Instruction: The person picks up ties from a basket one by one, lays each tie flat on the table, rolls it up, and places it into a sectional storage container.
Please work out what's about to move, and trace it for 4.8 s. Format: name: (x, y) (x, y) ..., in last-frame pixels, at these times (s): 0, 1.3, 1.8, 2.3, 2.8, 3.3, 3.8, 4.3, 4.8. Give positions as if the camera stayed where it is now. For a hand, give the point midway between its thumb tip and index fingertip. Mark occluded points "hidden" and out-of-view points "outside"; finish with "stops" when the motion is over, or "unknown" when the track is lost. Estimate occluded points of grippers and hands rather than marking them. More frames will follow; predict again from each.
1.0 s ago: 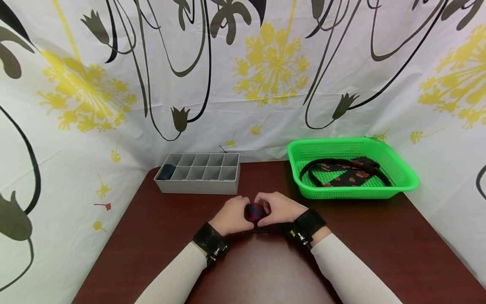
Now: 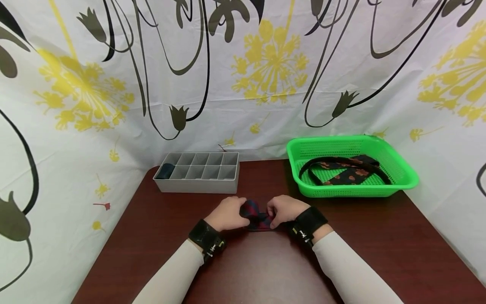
red and navy striped tie: (254, 213) (248, 211) (250, 209) (255, 208) (254, 207) (254, 208) (258, 209) (255, 209) (249, 202)
left hand: (250, 211) (246, 217) (249, 216) (252, 214) (252, 212) (253, 214) (258, 208) (252, 205) (248, 200)
right hand: (275, 224) (259, 210) (258, 211) (261, 213) (263, 212) (263, 212) (271, 219) (266, 219) (261, 206)

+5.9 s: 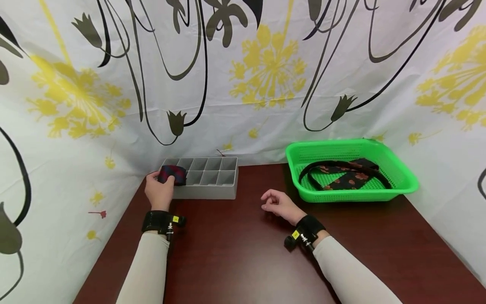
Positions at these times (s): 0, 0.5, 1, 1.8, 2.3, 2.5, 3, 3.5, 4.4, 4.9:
red and navy striped tie: (174, 174) (175, 173) (176, 173) (185, 173) (185, 176) stops
left hand: (165, 174) (167, 173) (170, 174) (183, 176) (182, 181) (181, 183) (180, 184) (180, 187) (272, 210) (303, 197)
right hand: (265, 205) (264, 206) (264, 207) (263, 207) (263, 207) (263, 207) (263, 207) (263, 208) (316, 176) (321, 187)

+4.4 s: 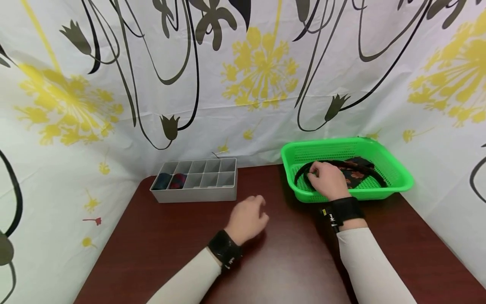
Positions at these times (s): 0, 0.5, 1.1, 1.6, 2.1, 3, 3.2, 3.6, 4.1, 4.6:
dark tie with orange flowers: (352, 173) (347, 173) (349, 171) (339, 171) (339, 172) (277, 167) (271, 170) (241, 169) (221, 182) (230, 252)
left hand: (267, 212) (298, 198) (296, 197) (288, 188) (286, 191) (221, 167) (213, 168) (163, 169) (133, 180) (141, 219)
right hand: (310, 176) (316, 187) (314, 176) (301, 188) (293, 186) (301, 170) (301, 172) (300, 171) (286, 181) (266, 251)

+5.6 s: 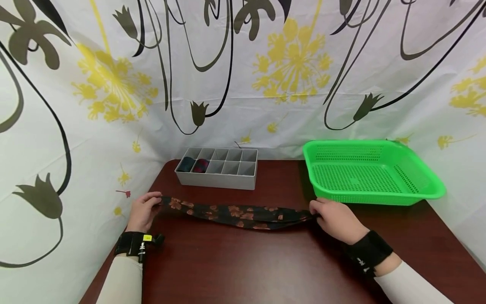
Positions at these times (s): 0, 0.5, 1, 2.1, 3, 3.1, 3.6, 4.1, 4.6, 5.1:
dark tie with orange flowers: (247, 216) (250, 211) (254, 213) (253, 213) (261, 212) (261, 213) (264, 212) (267, 212) (274, 217) (275, 215)
left hand: (161, 195) (162, 195) (162, 194) (163, 198) (164, 207) (164, 207) (165, 206) (164, 203) (172, 210) (172, 207)
right hand: (321, 216) (323, 211) (325, 211) (333, 217) (354, 219) (358, 221) (359, 215) (367, 219) (387, 224) (384, 223)

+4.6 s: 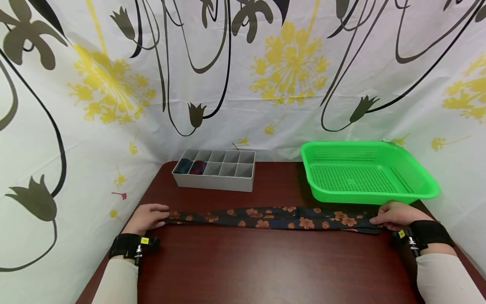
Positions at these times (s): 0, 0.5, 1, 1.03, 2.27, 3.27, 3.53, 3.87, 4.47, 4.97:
dark tie with orange flowers: (272, 218) (272, 216) (275, 213) (275, 213) (298, 224) (307, 224) (309, 224) (312, 224) (318, 224) (317, 225)
left hand: (170, 212) (169, 208) (171, 212) (171, 212) (191, 218) (197, 217) (199, 210) (206, 216) (214, 225) (215, 226)
right hand: (383, 224) (380, 223) (383, 217) (382, 217) (387, 215) (216, 225) (216, 225) (216, 224) (229, 220) (234, 225)

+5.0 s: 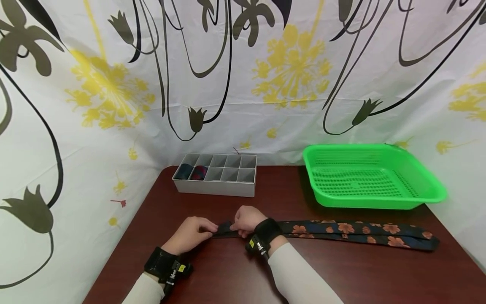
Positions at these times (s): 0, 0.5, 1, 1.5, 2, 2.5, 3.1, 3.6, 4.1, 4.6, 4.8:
dark tie with orange flowers: (323, 231) (326, 230) (333, 231) (339, 231) (336, 230) (343, 230) (350, 232) (347, 233) (353, 233) (359, 234) (356, 234)
left hand: (217, 233) (220, 222) (241, 229) (248, 234) (242, 234) (255, 223) (268, 231) (262, 227) (276, 227) (282, 235) (281, 237)
right hand: (237, 232) (241, 233) (247, 230) (257, 231) (257, 231) (265, 228) (274, 231) (277, 232) (285, 231) (292, 229) (290, 233)

